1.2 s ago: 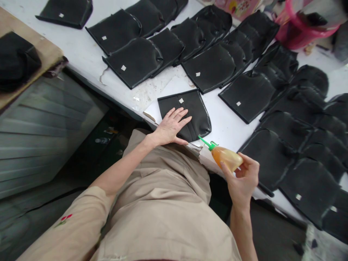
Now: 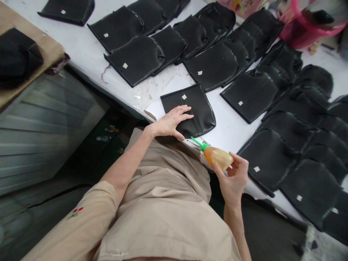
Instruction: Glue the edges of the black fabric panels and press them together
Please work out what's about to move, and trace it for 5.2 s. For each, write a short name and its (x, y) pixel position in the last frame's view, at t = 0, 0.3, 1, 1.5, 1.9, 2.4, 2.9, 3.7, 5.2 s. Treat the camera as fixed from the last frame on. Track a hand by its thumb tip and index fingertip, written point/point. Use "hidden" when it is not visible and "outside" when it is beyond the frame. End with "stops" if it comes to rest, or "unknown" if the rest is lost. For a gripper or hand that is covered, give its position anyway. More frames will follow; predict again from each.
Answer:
glue squeeze bottle with green nozzle: (217, 157) (214, 157) (211, 154) (220, 156) (221, 160) (254, 163) (240, 169) (233, 166) (226, 167)
black fabric panel with white sticker: (190, 112) (190, 111) (190, 112) (190, 111) (190, 111) (194, 114) (197, 115) stops
left hand: (185, 139)/(194, 118) (184, 139)/(194, 118) (184, 137)/(194, 119) (183, 137)/(195, 119) (183, 137)/(194, 119) (199, 139)/(200, 120) (199, 141)/(202, 123) (200, 140)/(202, 122) (197, 134)/(200, 123)
right hand: (212, 162)/(229, 154) (210, 162)/(226, 153) (207, 159)/(222, 150) (217, 159)/(233, 154) (223, 161)/(230, 156) (261, 168)/(256, 161) (236, 170)/(256, 169) (224, 170)/(247, 165) (218, 170)/(240, 167)

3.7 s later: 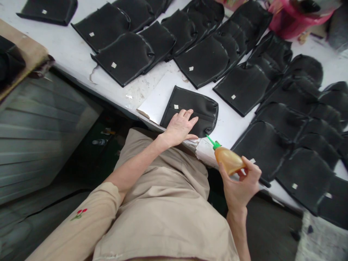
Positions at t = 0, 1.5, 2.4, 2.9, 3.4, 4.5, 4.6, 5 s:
glue squeeze bottle with green nozzle: (228, 159) (221, 161) (222, 160) (219, 159) (216, 159) (211, 157) (209, 157) (204, 155)
left hand: (195, 136)/(197, 118) (192, 131)/(194, 119) (196, 131)/(195, 120) (195, 129)/(195, 121) (173, 115)/(175, 115) (170, 117)/(172, 117) stops
right hand: (220, 164)/(241, 158) (214, 165)/(235, 160) (215, 163)/(236, 159) (212, 163)/(232, 158) (210, 163)/(229, 157) (205, 162)/(223, 155) (203, 162)/(221, 154) (198, 160)/(215, 152)

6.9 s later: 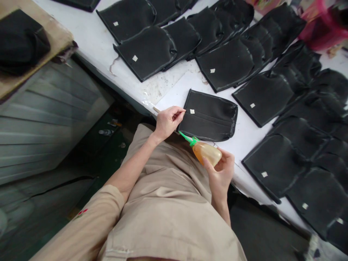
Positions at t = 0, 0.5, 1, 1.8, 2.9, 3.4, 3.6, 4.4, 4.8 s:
glue squeeze bottle with green nozzle: (206, 152) (237, 157) (239, 156) (232, 151) (231, 151) stops
right hand: (203, 157)/(217, 150) (247, 162)/(239, 151) (248, 160)/(240, 150) (238, 155)/(237, 148) (237, 154)/(237, 148) stops

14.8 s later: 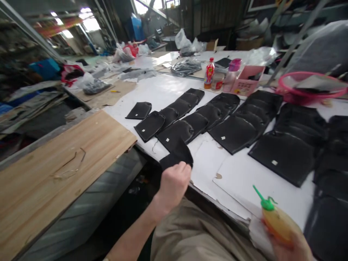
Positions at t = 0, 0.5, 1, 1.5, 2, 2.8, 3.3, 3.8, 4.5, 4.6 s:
glue squeeze bottle with green nozzle: (278, 223) (279, 225) (283, 227) (282, 226) (283, 227) (282, 227) (286, 227) (285, 227) (273, 187) (272, 185)
black fabric panel with white sticker: (177, 157) (210, 174) (209, 176) (227, 194) (219, 186) (211, 179) (227, 182) (213, 182) stops
left hand: (190, 172)/(190, 179) (237, 197)/(234, 197) (224, 201)/(226, 205) (218, 170)/(217, 173) (209, 149)/(207, 145) (208, 165)/(207, 165) (221, 156)/(219, 157) (226, 163)/(223, 160) (236, 208)/(230, 175) (237, 208)/(231, 174)
right hand: (289, 223)/(278, 215) (290, 230)/(281, 218) (294, 232)/(282, 219) (294, 232)/(283, 220) (295, 233)/(282, 219) (294, 232)/(282, 219) (303, 235)/(284, 218) (296, 230)/(286, 220) (269, 192)/(286, 186) (268, 190)/(285, 183)

